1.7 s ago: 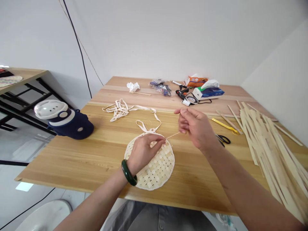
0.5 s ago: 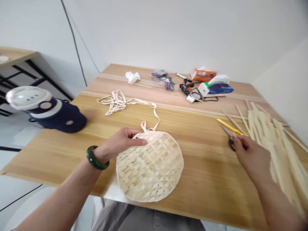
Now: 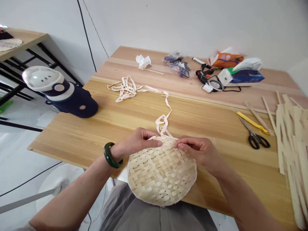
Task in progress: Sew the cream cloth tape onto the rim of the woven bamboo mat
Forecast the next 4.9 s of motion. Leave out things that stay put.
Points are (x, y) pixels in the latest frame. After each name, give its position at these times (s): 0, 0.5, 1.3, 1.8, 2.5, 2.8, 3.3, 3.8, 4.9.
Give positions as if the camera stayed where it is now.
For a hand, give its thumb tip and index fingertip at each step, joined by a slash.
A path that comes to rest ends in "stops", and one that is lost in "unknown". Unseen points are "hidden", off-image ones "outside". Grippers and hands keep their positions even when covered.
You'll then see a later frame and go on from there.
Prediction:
cream cloth tape: (155, 90) (157, 91) (159, 93) stops
sewing needle with cream thread: (177, 141) (203, 141) (185, 136) (181, 136) (176, 146) (175, 145) (176, 144) stops
left hand: (165, 145)/(168, 146) (158, 138)/(158, 142) (159, 142)/(157, 146) (174, 143)/(173, 133) (172, 147)/(176, 147) stops
right hand: (177, 145)/(174, 150) (204, 130)/(201, 127) (180, 142)/(179, 143) (175, 144)/(177, 144) (177, 145)/(176, 149) (178, 144)/(176, 149) (178, 145)/(177, 149) (177, 144)/(176, 145) (177, 147)/(178, 148)

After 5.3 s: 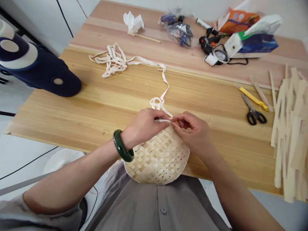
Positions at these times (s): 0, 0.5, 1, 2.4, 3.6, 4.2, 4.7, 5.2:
sewing needle with cream thread: (172, 121) (170, 125) (169, 122) (170, 123) (171, 120) (170, 120) (178, 117) (173, 120)
left hand: (168, 123)/(172, 123) (170, 124)/(169, 128) (170, 121)/(164, 128) (169, 125)/(171, 126) (168, 124)/(167, 126) (166, 122)/(166, 126) (169, 124)/(170, 126) unknown
right hand: (174, 123)/(173, 124) (174, 124)/(170, 125) (173, 129)/(167, 126) (172, 123)/(170, 125) (171, 121)/(171, 124) (172, 122)/(171, 125) (171, 119)/(171, 125) (170, 122)/(172, 125)

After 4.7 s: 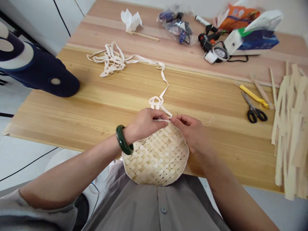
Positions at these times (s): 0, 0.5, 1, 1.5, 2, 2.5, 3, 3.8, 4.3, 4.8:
sewing needle with cream thread: (177, 116) (172, 119) (182, 117) (176, 122) (177, 124) (176, 122) (176, 121) (175, 120) (184, 121) (179, 121)
right hand: (170, 118)/(171, 124) (169, 121)/(172, 124) (181, 119)/(176, 116) (179, 127)/(172, 125) (178, 127)/(172, 126) (178, 124)/(173, 126) (177, 125)/(172, 127) (175, 123)/(173, 124) (186, 122)/(181, 122) (182, 124)/(177, 123)

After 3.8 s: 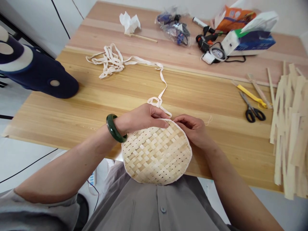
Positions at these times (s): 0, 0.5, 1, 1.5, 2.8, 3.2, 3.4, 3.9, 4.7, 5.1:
cream cloth tape: (151, 64) (151, 63) (151, 63) (151, 63) (151, 63) (152, 62) (152, 62) (154, 62) (159, 62) (159, 62)
sewing needle with cream thread: (174, 120) (183, 121) (177, 121) (183, 120) (173, 119) (174, 119) (175, 118) (176, 116) (172, 118) (171, 118)
left hand: (170, 126)/(172, 125) (170, 125)/(169, 128) (167, 126)/(167, 128) (169, 125)/(167, 128) (170, 122)/(172, 125) (173, 123)/(170, 125) (172, 122)/(171, 118) (170, 119)/(168, 124) (170, 119)/(167, 120) (168, 120)/(168, 120)
right hand: (174, 123)/(171, 125) (185, 123)/(180, 122) (180, 124)/(175, 123) (185, 122)/(179, 121) (173, 121)/(172, 121) (173, 123)/(173, 125) (173, 123)/(174, 126) (173, 121)/(173, 124) (170, 122)/(172, 123) (168, 123)/(171, 125)

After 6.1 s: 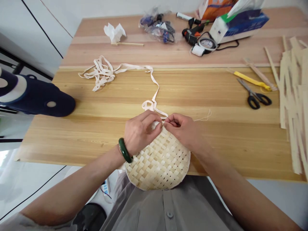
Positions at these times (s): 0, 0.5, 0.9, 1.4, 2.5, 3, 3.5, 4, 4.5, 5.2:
left hand: (160, 123)/(162, 121) (163, 125)/(162, 125) (163, 125)/(163, 124) (162, 124)/(164, 123) (165, 124)/(166, 126) (162, 124)/(163, 126) (162, 125)/(162, 128) (163, 123)/(161, 127) (165, 125)/(166, 127) (165, 126)/(167, 124)
right hand: (164, 125)/(167, 126) (166, 125)/(166, 126) (166, 124)/(166, 126) (168, 122)/(167, 125) (167, 124)/(168, 124) (168, 122)/(166, 129) (166, 124)/(165, 132) (163, 130)/(163, 136) (165, 123)/(167, 125) (168, 121)/(168, 127)

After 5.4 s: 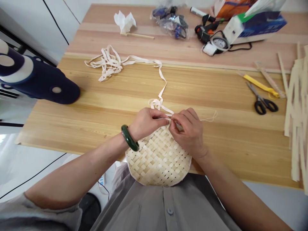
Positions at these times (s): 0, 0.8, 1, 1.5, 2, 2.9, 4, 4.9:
sewing needle with cream thread: (171, 119) (170, 119) (178, 117) (171, 119) (170, 122) (180, 118) (176, 121) (175, 120)
right hand: (175, 120)/(173, 126) (172, 122)/(169, 125) (178, 119)/(177, 118) (173, 120)/(171, 124) (173, 123)/(172, 129) (183, 120)/(176, 118) (178, 125)/(171, 124) (176, 122)/(175, 124)

